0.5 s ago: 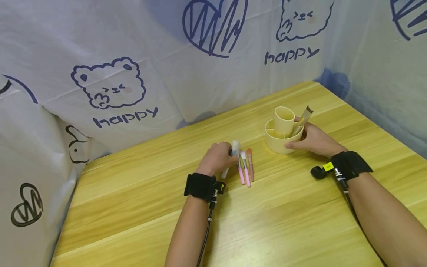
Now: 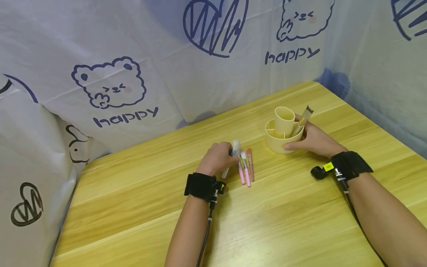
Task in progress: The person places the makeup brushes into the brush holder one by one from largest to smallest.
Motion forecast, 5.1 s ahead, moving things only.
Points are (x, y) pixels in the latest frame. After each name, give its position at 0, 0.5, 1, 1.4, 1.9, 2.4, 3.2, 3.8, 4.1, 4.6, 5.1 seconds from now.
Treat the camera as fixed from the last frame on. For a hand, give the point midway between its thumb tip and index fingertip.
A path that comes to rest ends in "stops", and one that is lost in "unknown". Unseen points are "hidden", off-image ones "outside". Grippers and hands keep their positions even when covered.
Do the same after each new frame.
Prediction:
blue makeup brush with white bristles: (234, 154) (233, 153) (234, 152) (234, 152) (236, 148) (244, 139) (250, 131) (258, 131) (265, 131) (264, 129) (274, 131)
left hand: (232, 158) (232, 157) (232, 157) (233, 157) (236, 152) (245, 142) (249, 131) (258, 130) (264, 131) (269, 130) (274, 131)

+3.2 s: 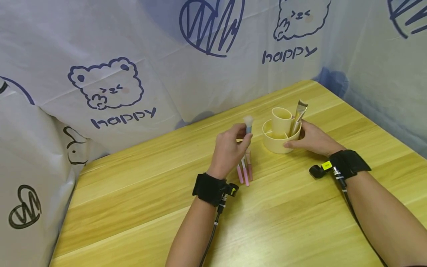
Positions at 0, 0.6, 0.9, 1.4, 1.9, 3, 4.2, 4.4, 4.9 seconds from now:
blue makeup brush with white bristles: (248, 131) (256, 130) (263, 130) (262, 129) (272, 131) (282, 136) stops
left hand: (247, 131) (256, 130) (262, 130) (266, 129) (271, 131) (274, 132) (265, 135) (264, 136) (260, 138)

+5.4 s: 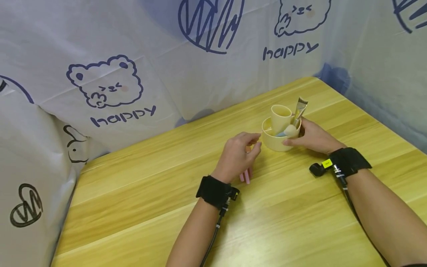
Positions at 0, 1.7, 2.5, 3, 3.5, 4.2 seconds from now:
pink makeup brush with pink-tipped bristles: (242, 177) (240, 167) (236, 164) stops
left hand: (257, 140) (237, 159) (233, 163) stops

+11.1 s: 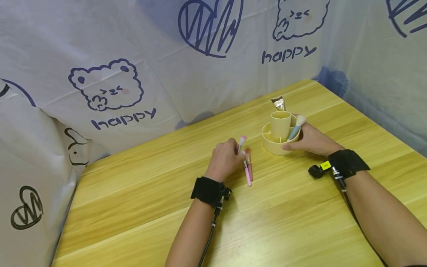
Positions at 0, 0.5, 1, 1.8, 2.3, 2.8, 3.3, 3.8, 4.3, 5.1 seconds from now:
pink makeup brush with pink-tipped bristles: (239, 151) (239, 151) (239, 151) (240, 151) (242, 149) (243, 148) (244, 147) (245, 147) (248, 146) (255, 140)
left hand: (237, 153) (238, 153) (238, 153) (239, 153) (241, 151) (242, 149) (242, 149) (242, 149) (245, 147) (254, 138)

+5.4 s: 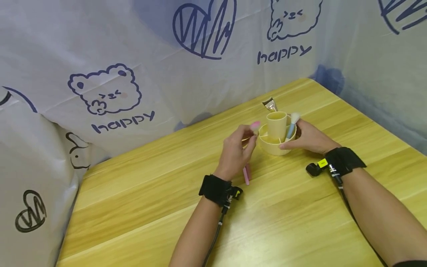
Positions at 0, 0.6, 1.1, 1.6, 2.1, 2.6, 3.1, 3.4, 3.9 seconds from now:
pink makeup brush with pink-tipped bristles: (252, 136) (257, 130) (264, 130) (258, 168) stops
left hand: (252, 134) (259, 130) (263, 132) (265, 138) (262, 139) (261, 144) (261, 153) (261, 155) (258, 160)

